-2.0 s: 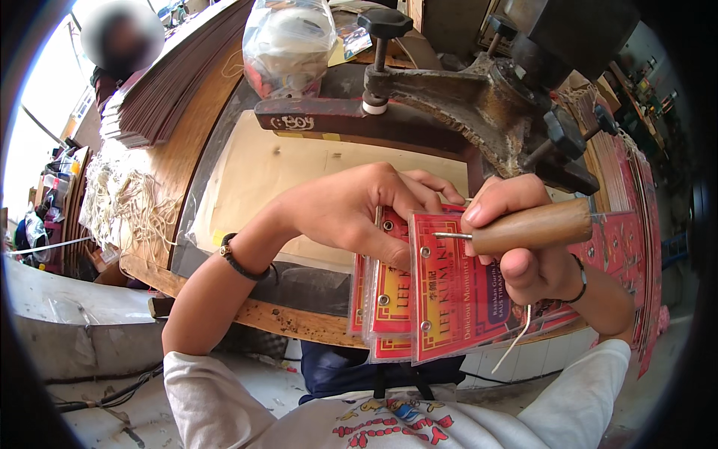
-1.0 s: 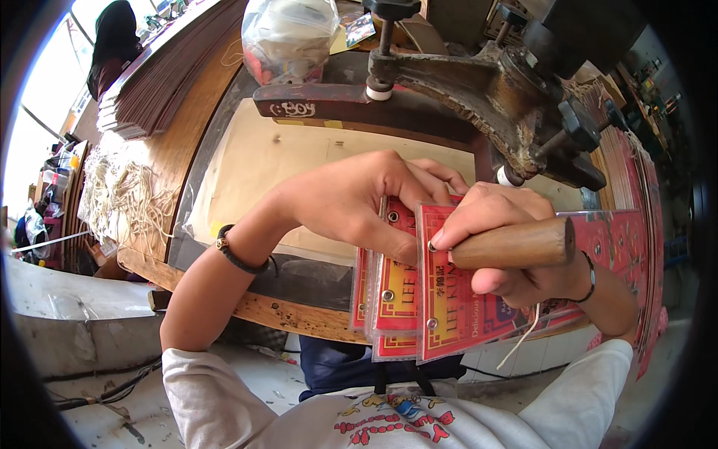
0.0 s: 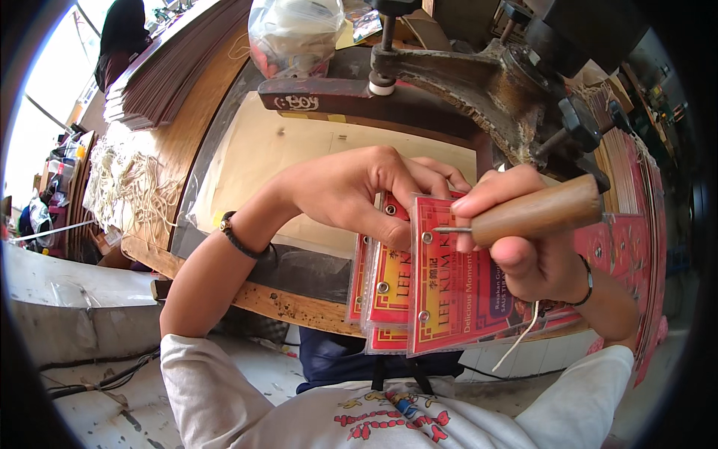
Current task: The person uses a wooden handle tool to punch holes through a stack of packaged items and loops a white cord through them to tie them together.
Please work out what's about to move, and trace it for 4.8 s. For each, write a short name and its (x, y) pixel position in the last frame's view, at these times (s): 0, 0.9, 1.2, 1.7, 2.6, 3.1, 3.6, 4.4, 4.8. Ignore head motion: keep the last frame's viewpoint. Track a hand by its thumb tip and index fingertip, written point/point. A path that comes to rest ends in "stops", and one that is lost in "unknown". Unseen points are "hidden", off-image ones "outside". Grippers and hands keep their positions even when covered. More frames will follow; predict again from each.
wooden-handled awl: (527, 214) (512, 221) (511, 232) (535, 313) (519, 289) (513, 298) (523, 290) (540, 263) (532, 286)
red Lee Kum Kee display strip: (499, 281) (502, 282) (504, 283) (502, 265) (508, 261) stops
left hand: (403, 249)/(420, 251) (405, 257)/(425, 246) (404, 273)/(426, 244) (412, 268)/(439, 238) (402, 286)/(440, 240) (400, 290)/(438, 239) (404, 301)/(436, 234) (402, 303)/(417, 261) (405, 294)/(420, 253)
right hand: (462, 260)/(459, 231) (468, 266)/(454, 243) (468, 274)/(461, 249) (486, 345)/(489, 301) (461, 325)/(469, 302) (455, 330)/(461, 302) (459, 336)/(464, 307) (494, 305)/(480, 244) (473, 351)/(477, 286)

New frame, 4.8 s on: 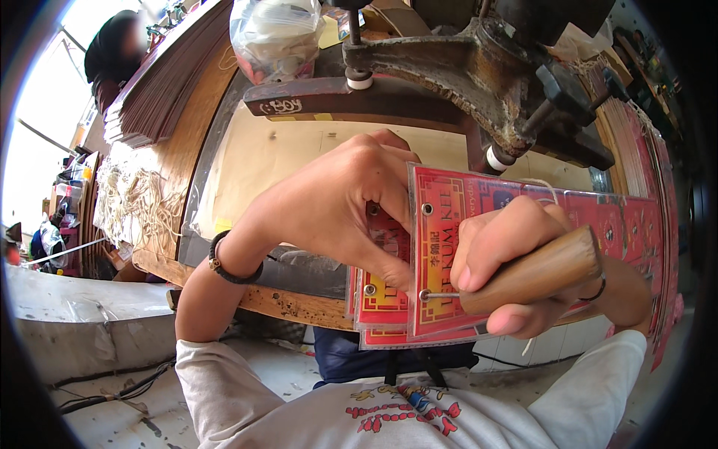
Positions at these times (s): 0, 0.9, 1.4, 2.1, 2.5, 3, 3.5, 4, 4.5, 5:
wooden-handled awl: (525, 275) (493, 345) (497, 232) (528, 241) (510, 274) (524, 279) (517, 289) (524, 272) (505, 198) (514, 230)
red Lee Kum Kee display strip: (507, 254) (510, 246) (511, 241) (511, 244) (511, 241) (507, 239) (506, 238) (506, 237) (510, 244) (512, 238)
left hand: (399, 288)/(411, 246) (394, 284)/(418, 259) (400, 273)/(424, 258) (408, 277)/(430, 259) (406, 275)/(428, 257) (402, 284)/(420, 265) (406, 280)/(428, 260) (406, 279)/(431, 259) (402, 277)/(418, 263) (403, 282)/(422, 263)
right hand: (464, 346)/(464, 277) (437, 367)/(431, 327) (467, 338)/(447, 248) (503, 287)/(462, 222) (459, 353)/(456, 270) (487, 364)/(480, 272) (477, 366)/(469, 277) (497, 351)/(483, 258) (476, 248)/(453, 200) (505, 284)/(468, 240)

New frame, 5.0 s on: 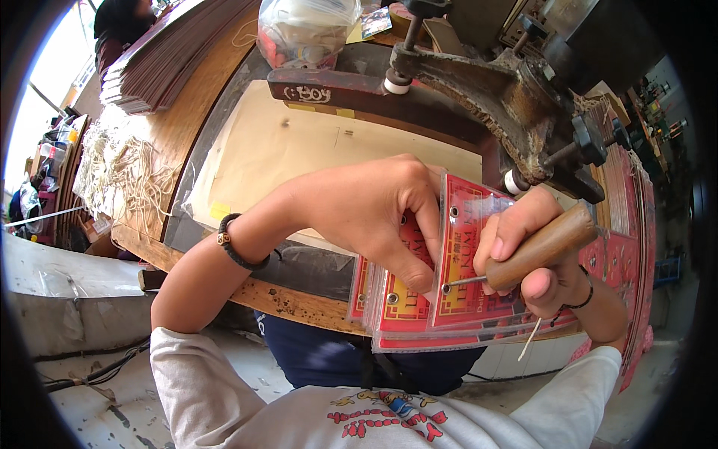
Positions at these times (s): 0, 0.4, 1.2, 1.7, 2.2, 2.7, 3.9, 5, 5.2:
wooden-handled awl: (534, 249) (534, 272) (559, 297) (685, 203) (576, 200) hidden hidden hidden hidden
white cord: (536, 326) (536, 326) (536, 326) (536, 326) (536, 326) (566, 249) (473, 249) (547, 222) (540, 236)
red Lee Kum Kee display strip: (521, 256) (517, 259) (522, 262) (543, 262) (534, 257) (540, 262) (517, 259) (524, 270) (520, 276)
left hand: (416, 288)/(435, 271) (415, 287)/(437, 271) (423, 286)/(446, 268) (421, 300)/(447, 272) (426, 290)/(432, 273) (432, 296)/(438, 275) (447, 276)/(395, 255) (405, 323)/(427, 288) (392, 332)/(418, 299)
right hand: (525, 294)/(488, 254) (514, 326)/(490, 274) (537, 368)/(528, 284) (683, 217)/(680, 207) (574, 235)/(586, 211) (580, 225)/(574, 203) (478, 266)/(478, 242) (462, 292)/(460, 273) (455, 310)/(453, 290)

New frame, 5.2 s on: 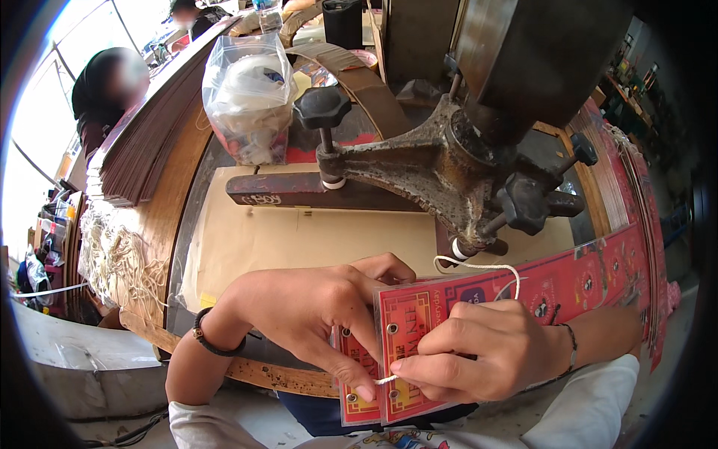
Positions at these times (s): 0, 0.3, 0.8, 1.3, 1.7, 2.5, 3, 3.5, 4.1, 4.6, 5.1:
white cord: (516, 278) (517, 278) (518, 277) (475, 306) (471, 308) (492, 276) (450, 325) (511, 277) (404, 302) (409, 289) (402, 280)
red Lee Kum Kee display strip: (488, 335) (486, 331) (492, 327) (471, 341) (485, 326) (472, 341) (474, 340) (490, 343) (482, 341) stops
left hand: (359, 404)/(383, 371) (365, 388)/(382, 367) (365, 385)/(382, 366) (380, 378)/(387, 357) (397, 352)/(410, 309) (381, 367)/(413, 297) (382, 363)/(413, 302) (381, 359)/(416, 303) (399, 316)/(398, 285) (388, 286)/(398, 273) (387, 273)/(381, 269)
right hand: (422, 377)/(411, 365) (427, 381)/(416, 370) (430, 379)/(421, 369) (439, 310)/(436, 291) (444, 300)/(441, 283) (426, 318)/(424, 313) (444, 311)/(435, 301) (415, 331)/(409, 315) (420, 305)/(423, 293) (420, 300)/(424, 287) (415, 290)/(421, 268)

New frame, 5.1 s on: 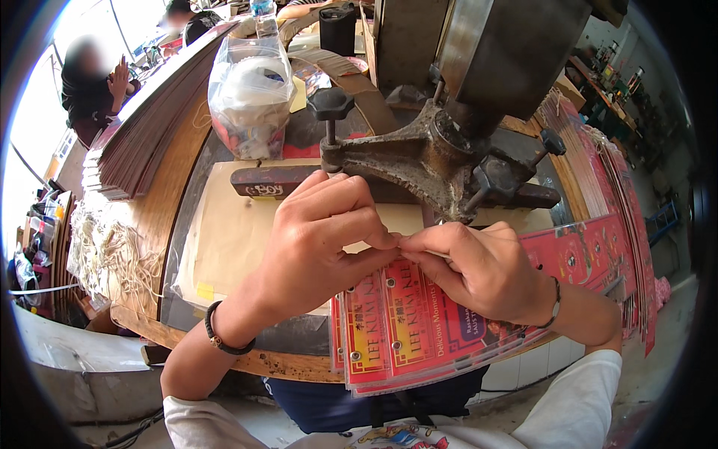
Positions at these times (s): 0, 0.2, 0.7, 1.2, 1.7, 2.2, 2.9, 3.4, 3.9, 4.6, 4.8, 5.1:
white cord: (398, 249) (404, 250) (403, 254) (436, 234) (408, 239) (447, 240) (419, 252) (412, 270) (403, 298) (425, 246) (424, 246) (393, 280)
left hand: (381, 252)/(376, 245) (387, 259)/(389, 245) (384, 262)/(384, 252) (370, 238)/(378, 231) (383, 244)/(393, 232) (372, 242)/(382, 236) (375, 312)/(387, 268) (383, 317)/(391, 283) (381, 322)/(387, 291) (375, 310)/(393, 293) (376, 304)/(391, 293) (353, 267)/(354, 263)
right hand: (408, 264)/(414, 241) (417, 266)/(419, 242) (414, 265)/(419, 245) (411, 242)/(416, 221) (416, 241)/(418, 228) (416, 244)/(421, 228) (420, 267)/(427, 249) (421, 277)/(421, 262) (413, 302)/(411, 287) (413, 307)/(404, 292) (413, 309)/(401, 296) (421, 306)/(404, 292)

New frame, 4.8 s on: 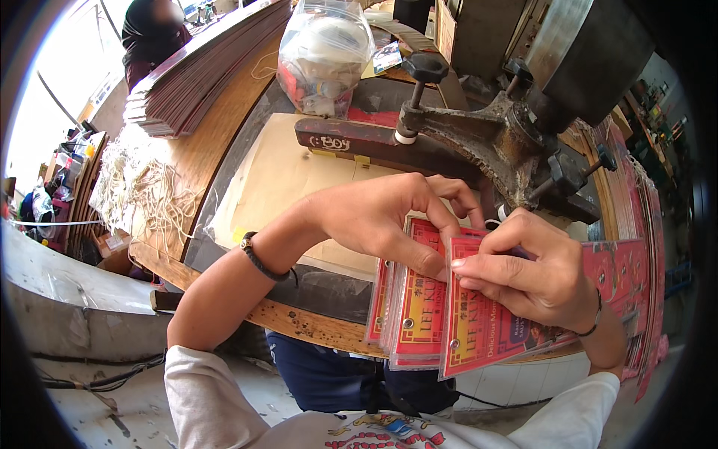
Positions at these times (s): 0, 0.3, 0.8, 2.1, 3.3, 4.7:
white cord: (491, 222) (457, 250) (440, 227) (470, 280) (484, 258) (484, 209)
red Lee Kum Kee display strip: (523, 303) (524, 291) (523, 287) (515, 287) (522, 287) (496, 265)
left hand: (431, 275)/(446, 266) (419, 230)/(421, 227) (400, 123)/(400, 130) (447, 247)/(437, 219) (405, 234)/(345, 193) (435, 196)/(420, 205)
right hand: (468, 285)/(463, 266) (475, 283)/(469, 262) (478, 283)/(468, 269) (490, 318)/(469, 309) (514, 280)/(512, 271) (521, 274)/(497, 233)

